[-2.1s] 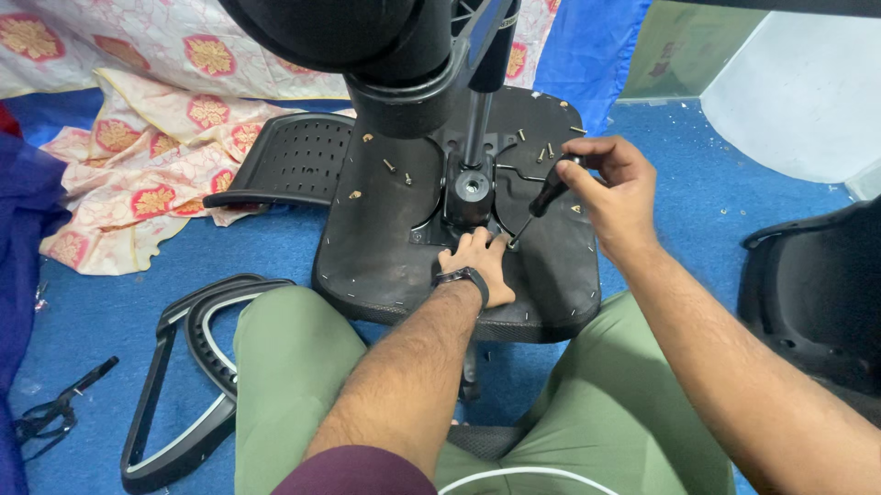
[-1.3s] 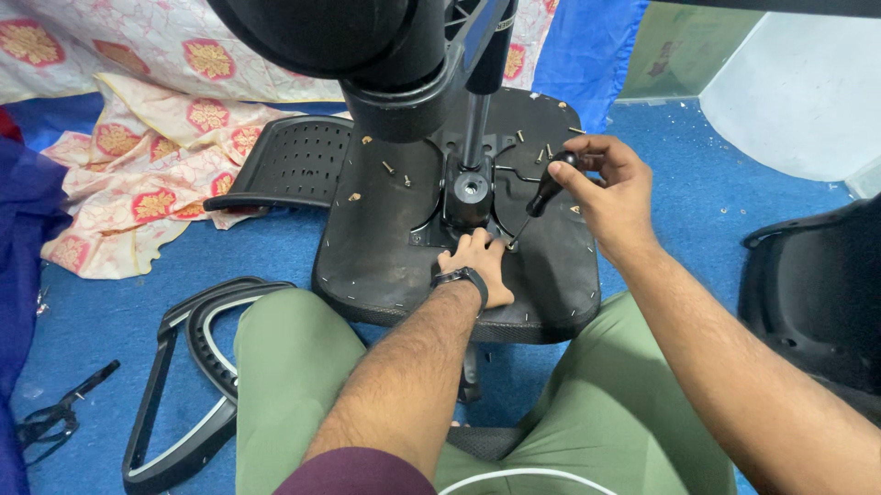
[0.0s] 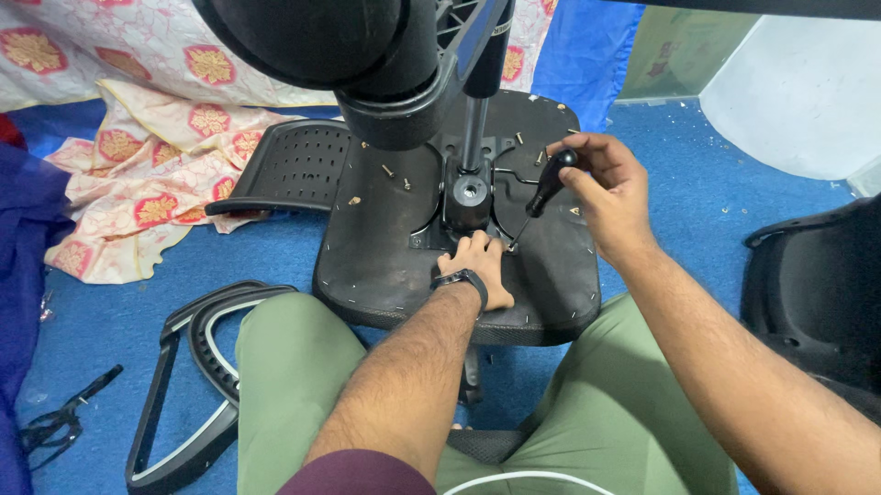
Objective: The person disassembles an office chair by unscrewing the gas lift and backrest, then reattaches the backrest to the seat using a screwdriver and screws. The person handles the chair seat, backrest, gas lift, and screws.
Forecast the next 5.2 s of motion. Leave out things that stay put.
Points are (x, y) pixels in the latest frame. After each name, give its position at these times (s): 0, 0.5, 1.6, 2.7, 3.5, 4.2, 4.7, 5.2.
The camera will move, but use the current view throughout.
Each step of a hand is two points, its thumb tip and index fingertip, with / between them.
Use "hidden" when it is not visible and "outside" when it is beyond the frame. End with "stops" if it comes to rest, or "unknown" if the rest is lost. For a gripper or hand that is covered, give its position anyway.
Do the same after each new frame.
black-handled screwdriver: (541, 199) (541, 201) (545, 202) (533, 203) (538, 203) (538, 202) (551, 200) (569, 199)
left hand: (508, 306)/(501, 243) (509, 305)/(503, 240) (509, 305)/(502, 238) (507, 305)/(505, 237) (507, 305)/(504, 243) (508, 306)/(504, 238) (506, 290)/(506, 248) (511, 264)/(515, 244)
right hand: (563, 175)/(570, 146) (555, 173)/(568, 147) (556, 171)/(572, 149) (556, 171)/(564, 155) (553, 171)/(562, 152) (546, 173)/(562, 152) (566, 170)/(573, 138) (584, 175)/(594, 149)

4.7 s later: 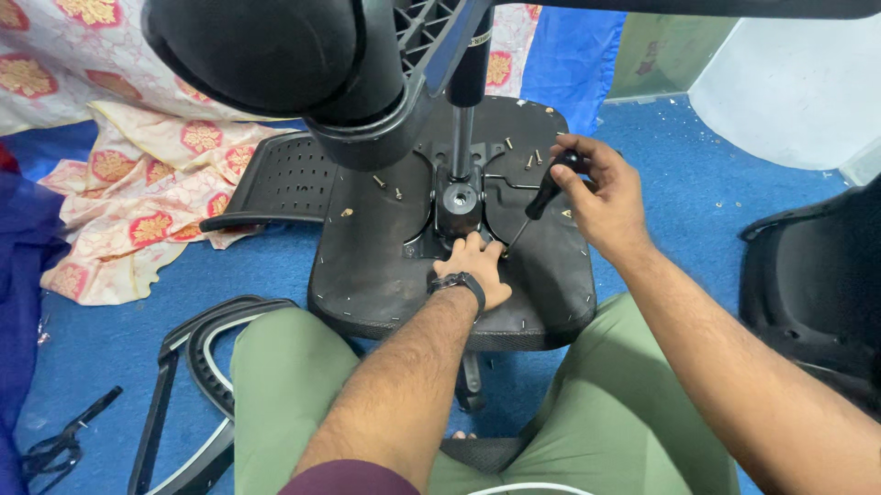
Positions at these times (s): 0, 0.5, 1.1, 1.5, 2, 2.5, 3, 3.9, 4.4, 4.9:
black-handled screwdriver: (541, 202) (560, 200) (560, 198) (559, 200) (560, 200) (564, 202) (564, 200) (553, 207) (545, 214) (538, 227)
small metal screw: (504, 256) (509, 247) (513, 245) (513, 246) hidden hidden hidden hidden (394, 247) hidden
left hand: (500, 293)/(499, 250) (505, 266)/(508, 246) (502, 256)/(511, 243) (509, 245)/(501, 249) (500, 245)/(504, 239) (506, 256)/(510, 242) (498, 257)/(496, 252) (417, 243)/(396, 206) (500, 207)/(491, 183) (471, 174)/(442, 160)
right hand: (555, 172)/(561, 139) (573, 175)/(582, 150) (559, 179)/(581, 146) (554, 186)/(578, 152) (557, 187)/(580, 153) (563, 184)/(586, 154) (565, 184)/(588, 153) (552, 192)/(574, 161) (525, 213)/(523, 217) (521, 218)/(515, 216)

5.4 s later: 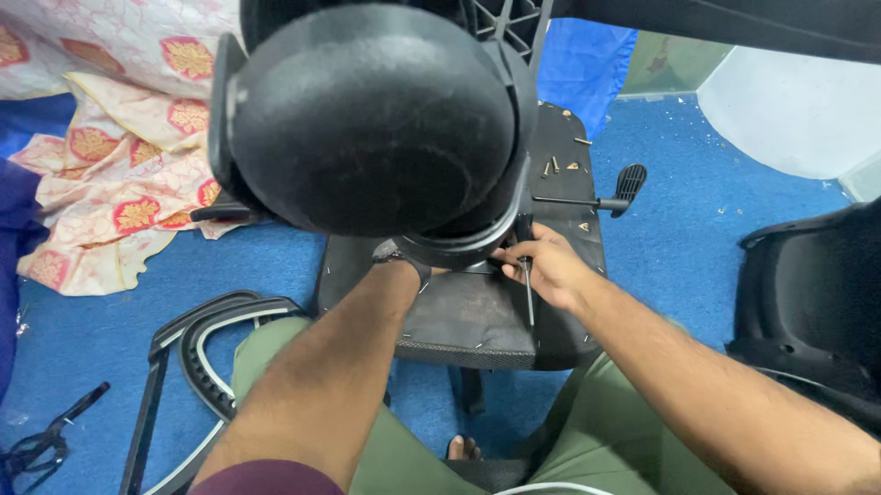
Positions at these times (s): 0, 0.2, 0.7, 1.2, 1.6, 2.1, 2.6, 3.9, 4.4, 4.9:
black-handled screwdriver: (526, 258) (531, 292) (526, 273) (459, 249) hidden hidden hidden hidden hidden hidden
wheeled chair base with gas lift and mounting plate: (447, 110) (446, 117) (473, 92) (455, 73) (471, 64) (475, 78) (411, 27) outside outside outside
left hand: (473, 218)/(449, 195) (470, 195)/(445, 175) (486, 228)/(463, 202) (477, 133)/(441, 122) (491, 147)/(455, 129) (484, 131)/(447, 127) (449, 96)/(426, 108) outside outside (81, 483)/(111, 455)
right hand: (511, 251)/(508, 236) (514, 230)/(505, 231) (518, 213)/(511, 217) (506, 224)/(484, 245) (505, 208)/(471, 234) (506, 230)/(475, 266) (486, 236)/(479, 243) (54, 474)/outside outside outside

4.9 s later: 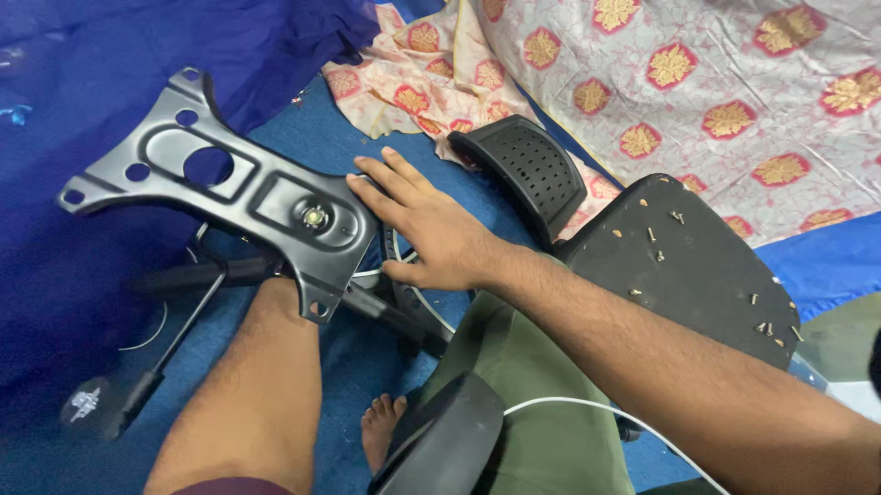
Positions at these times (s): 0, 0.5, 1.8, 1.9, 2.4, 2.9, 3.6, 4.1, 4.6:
black-handled screwdriver: hidden hidden (619, 228) (644, 240) (659, 282) (713, 305) (712, 348) (688, 343) (635, 302)
wheeled chair base with gas lift and mounting plate: (255, 261) (188, 277) (282, 348) stops
left hand: (301, 257)/(321, 255) (329, 320)/(336, 330) (602, 204)/(605, 214) (629, 227)/(613, 240) (657, 307)/(667, 250) (658, 289)/(688, 277) (663, 323)/(670, 312) (592, 265)/(592, 254) (438, 228)/(435, 228)
right hand: (392, 269)/(352, 176) (405, 305)/(362, 237) (607, 221)/(571, 226) (609, 231)/(579, 229) (668, 246)/(637, 260) (689, 290)/(670, 285) (704, 346)/(693, 323) (673, 346)/(679, 329) (625, 303)/(630, 293)

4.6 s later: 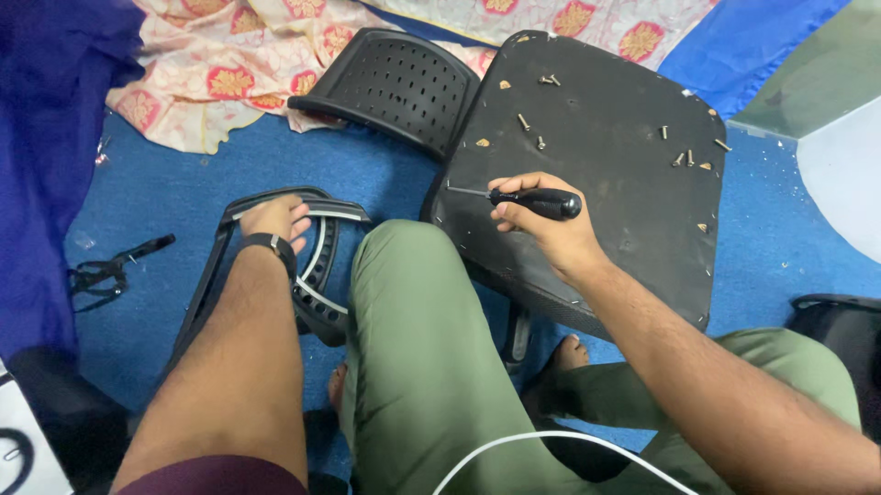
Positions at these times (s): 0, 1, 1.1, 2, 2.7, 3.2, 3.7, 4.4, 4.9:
black-handled screwdriver: (515, 199) (480, 209) (480, 211) (478, 210) (503, 204) (575, 195) (633, 226) (632, 254) (629, 249)
black loop armrest with silver trim: (324, 268) (316, 252) (317, 251) (329, 245) (308, 109) outside outside (621, 98) (559, 117)
left hand: (297, 199)/(298, 200) (323, 284)/(306, 289) (324, 289)/(301, 290) (337, 280)/(324, 299) (330, 148)/(305, 138) outside outside outside (437, 92)/(421, 84)
right hand: (505, 206)/(506, 191) (464, 210)/(464, 200) (463, 212)/(465, 203) (464, 213)/(463, 204) (490, 215)/(495, 196) (560, 201)/(558, 183) (624, 190)/(608, 203) (597, 245)/(584, 239) (578, 254)/(588, 234)

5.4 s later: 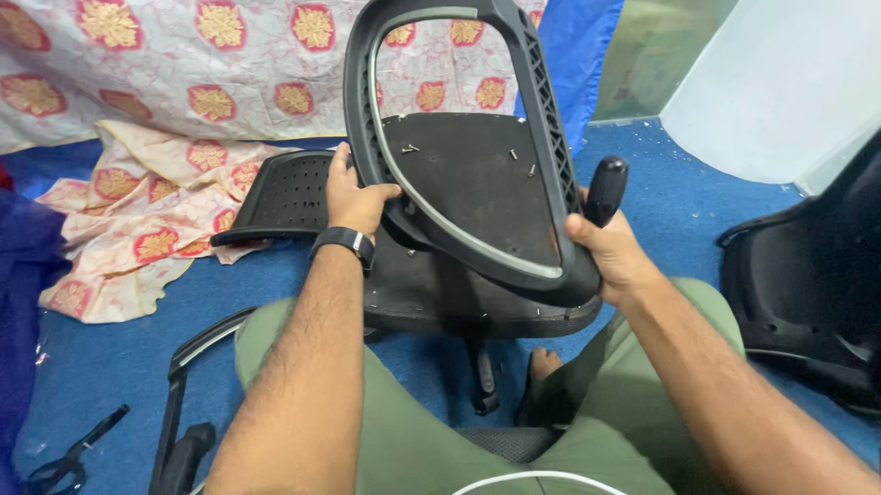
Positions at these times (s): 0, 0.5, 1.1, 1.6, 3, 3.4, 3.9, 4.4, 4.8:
black-handled screwdriver: (596, 217) (703, 187) (734, 196) (676, 170) (616, 194) (605, 212) (635, 186) (676, 213) (660, 255)
black loop armrest with silver trim: (471, 148) (598, 127) (655, 135) (546, 135) (479, 184) (468, 122) (485, 97) (529, 148) (560, 156)
black padded chair seat: (465, 220) (465, 220) (465, 220) (472, 225) (477, 233) stops
left hand: (398, 190)/(349, 144) (542, 238)/(527, 198) (577, 239)/(565, 212) (396, 253)/(355, 242) (557, 156)/(539, 151) (556, 167)/(536, 125) (496, 210)/(487, 162) (496, 168)/(512, 175) (543, 148)/(562, 147)
right hand: (563, 216)/(555, 198) (665, 175)/(654, 174) (694, 185)/(689, 180) (639, 161)/(630, 163) (592, 192)/(573, 201) (586, 176)/(560, 186) (642, 132)/(606, 132) (661, 157)/(668, 184) (665, 216)/(652, 206)

